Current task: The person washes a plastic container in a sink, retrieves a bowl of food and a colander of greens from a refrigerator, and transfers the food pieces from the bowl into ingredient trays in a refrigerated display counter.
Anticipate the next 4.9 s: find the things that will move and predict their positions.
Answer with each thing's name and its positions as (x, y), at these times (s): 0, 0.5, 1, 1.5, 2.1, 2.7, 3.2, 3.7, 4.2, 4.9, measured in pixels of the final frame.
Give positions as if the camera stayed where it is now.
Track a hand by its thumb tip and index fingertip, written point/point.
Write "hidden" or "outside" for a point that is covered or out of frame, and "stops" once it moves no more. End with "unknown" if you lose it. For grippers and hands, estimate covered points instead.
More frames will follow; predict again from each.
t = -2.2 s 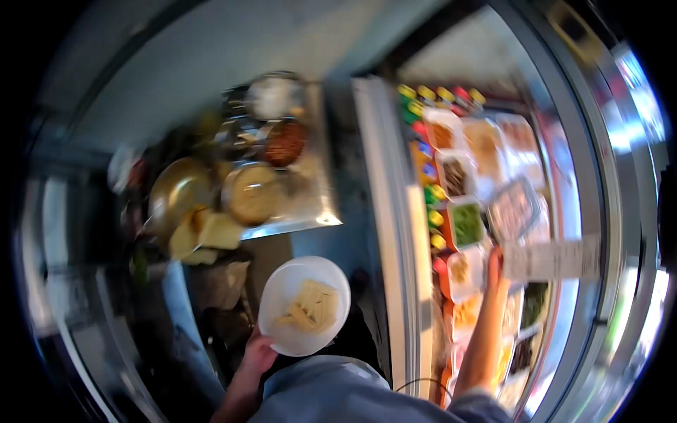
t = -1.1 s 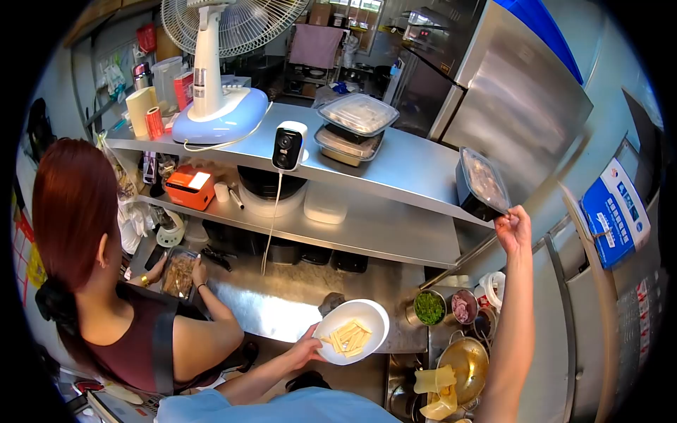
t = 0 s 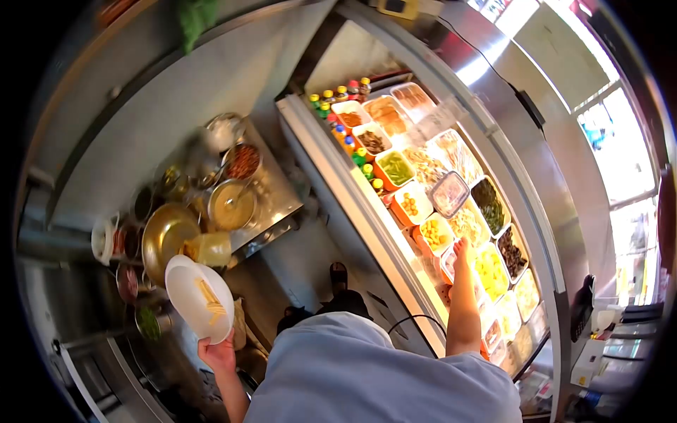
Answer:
white plastic colander bowl: (199, 298) (261, 233) (238, 259) (178, 367) outside outside outside outside outside outside
pale yellow tofu sticks: (210, 302) (271, 236) (248, 263) (184, 368) outside outside outside outside outside outside
black food container with clear lid: (449, 194) (447, 190) (442, 179) (119, 313) hidden hidden hidden hidden hidden hidden
left hand: (206, 336)/(203, 314) (252, 275)/(252, 255) (238, 302)/(240, 281) (201, 392)/(188, 379) outside outside outside outside outside outside
right hand: (459, 231)/(458, 232) (450, 208)/(450, 209) (452, 205)/(453, 206) (136, 334)/(131, 320) unknown

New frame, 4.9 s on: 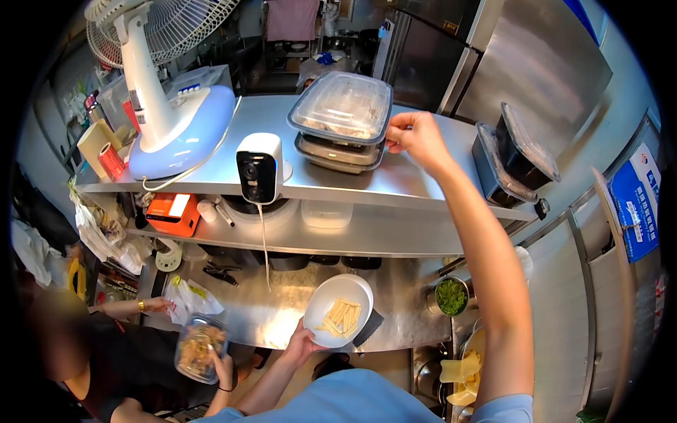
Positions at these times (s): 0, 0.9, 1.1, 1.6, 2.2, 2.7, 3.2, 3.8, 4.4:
white plastic colander bowl: (338, 311) (340, 309) (334, 309) (334, 307) (306, 306) (304, 317) (322, 310) (330, 337) (313, 333)
pale yellow tofu sticks: (341, 318) (341, 316) (336, 315) (337, 312) (311, 311) (310, 322) (328, 315) (339, 341) (321, 334)
gray cleaning cloth: (369, 327) (369, 327) (369, 327) (369, 327) (369, 327) (369, 327) (369, 327) (364, 309) (384, 280)
left hand: (313, 336)/(314, 314) (314, 333)/(315, 313) (310, 333)/(311, 313) (310, 331)/(310, 311) (288, 332)/(287, 316) (287, 340)/(285, 326) (305, 333)/(309, 322) (325, 366)/(316, 350) (309, 362)/(300, 346)
right hand: (382, 129)/(382, 130) (384, 132)/(387, 135) (404, 139)/(406, 146) (378, 130)/(378, 129) (395, 310)/(395, 311) (385, 340)/(385, 341) (506, 311)/(503, 314) (372, 320)/(372, 304) (381, 293)/(386, 279)

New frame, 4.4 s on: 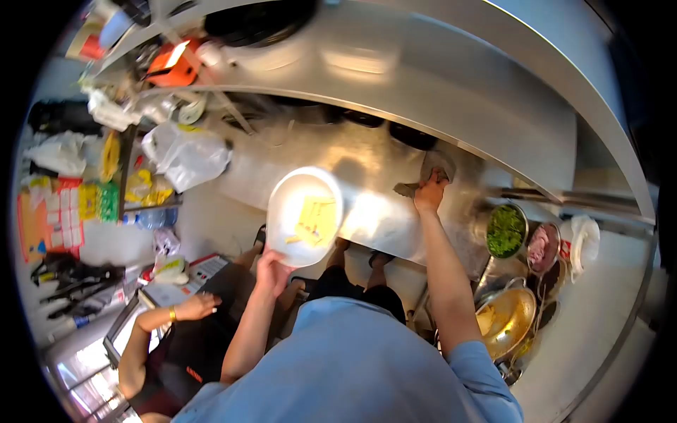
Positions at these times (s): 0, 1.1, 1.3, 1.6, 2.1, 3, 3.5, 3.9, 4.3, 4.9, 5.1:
white plastic colander bowl: (305, 216) (280, 198) (283, 200) (278, 205) (285, 215) (374, 304) outside outside outside outside outside
pale yellow tofu sticks: (315, 220) (280, 204) (284, 206) (279, 213) (288, 223) (371, 311) outside outside outside outside outside
shallow lidded takeout box: outside outside outside outside (464, 14) hidden hidden hidden outside outside outside
gray cleaning cloth: (432, 171) (386, 218) (386, 218) (386, 218) (386, 218) hidden hidden hidden hidden hidden hidden
left hand: (283, 255)/(285, 228) (245, 237)/(251, 200) (248, 238)/(252, 201) (245, 243)/(249, 206) (253, 256)/(255, 216) (320, 304)/(355, 289) outside/(382, 421) outside outside outside outside

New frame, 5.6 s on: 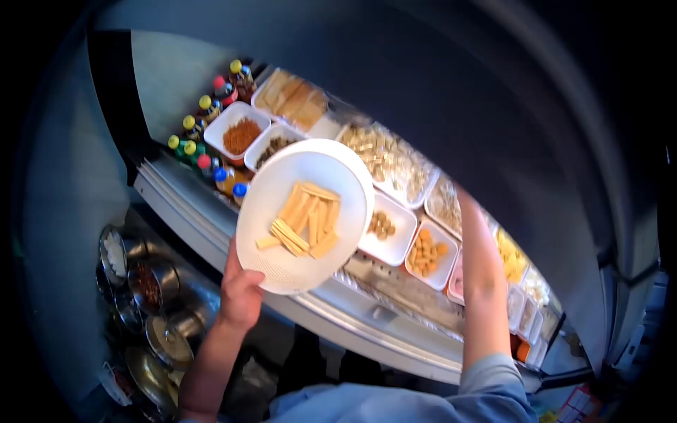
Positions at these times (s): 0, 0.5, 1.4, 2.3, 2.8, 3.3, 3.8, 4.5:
white plastic colander bowl: (305, 216) (374, 188) (410, 166) (420, 180) (397, 164) (380, 141) stops
pale yellow tofu sticks: (304, 220) (369, 199) (400, 176) (411, 194) (395, 178) (382, 157) stops
clear plastic cling film: (432, 123) (434, 120) (371, 155) stops
left hand: (257, 275)/(253, 225) (340, 232)/(330, 192) (390, 184)/(380, 155) (394, 193)/(385, 166) (381, 175)/(365, 157) (366, 161)/(349, 142) stops
right hand: (455, 159)/(458, 165) (453, 154)/(458, 163) (418, 158)/(407, 141) (415, 193)/(415, 183) (456, 120)/(461, 119) (432, 128)/(434, 124) (438, 135)/(436, 133) (442, 128)/(436, 124)

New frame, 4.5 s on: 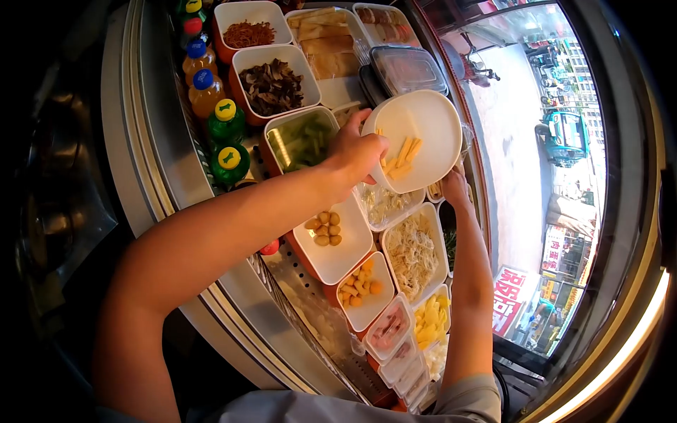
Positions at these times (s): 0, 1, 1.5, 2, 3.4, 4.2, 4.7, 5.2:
white plastic colander bowl: (413, 141) (429, 172) (417, 173) (410, 150) (430, 162) (443, 231) (440, 235) (437, 235)
pale yellow tofu sticks: (400, 158) (398, 176) (435, 159) (390, 171) (407, 175) (420, 227) (409, 221) (421, 211)
left hand: (384, 149)/(371, 115) (387, 171)/(392, 137) (384, 175)/(383, 141) (382, 151)/(372, 120) (384, 163)/(384, 128) (404, 213)/(424, 178) (405, 216)/(419, 186) (402, 215)/(418, 189)
right hand: (447, 171)/(443, 163) (400, 175)/(415, 170) (428, 170)/(430, 169) (438, 194)/(444, 189) (422, 332)/(422, 333) (426, 254)/(442, 235) (410, 230)/(418, 221) (417, 220)/(426, 215)

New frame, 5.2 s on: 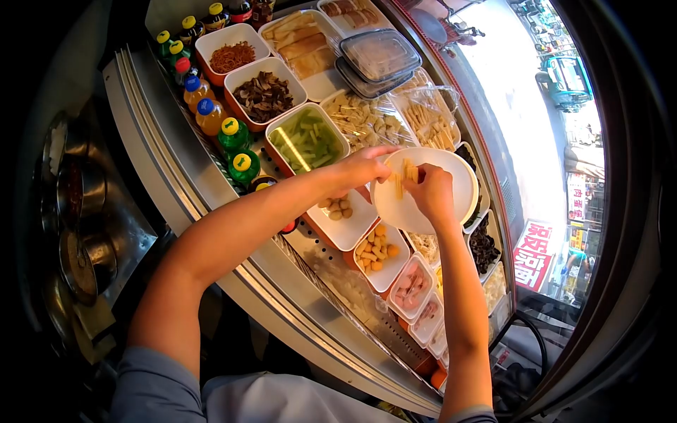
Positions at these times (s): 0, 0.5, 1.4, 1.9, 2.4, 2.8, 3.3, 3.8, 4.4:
white plastic colander bowl: (424, 190) (423, 193) (425, 194) (394, 136) (397, 102) (376, 66) (373, 68) (377, 70) (381, 71)
pale yellow tofu sticks: (407, 172) (416, 172) (398, 175) (465, 142) (436, 146) (429, 142) stops
clear plastic cling film: (428, 106) (428, 106) (428, 106) (428, 106) (426, 112) (425, 115) (420, 126) (425, 133) (421, 136)
left hand: (387, 178)/(402, 154) (388, 182)/(400, 156) (385, 182)/(401, 160) (372, 140)/(365, 114) (365, 109)/(359, 83) (345, 76)/(346, 55) (341, 82)/(345, 62) (344, 84)/(348, 65) (345, 87)/(349, 70)
right hand: (409, 181)/(417, 175) (410, 175)/(418, 176) (390, 181)/(402, 180) (459, 148)/(463, 150) (443, 141)/(444, 137) (446, 104)/(448, 101) (449, 149)/(452, 137) (456, 159)/(460, 149) (435, 170)/(437, 170)

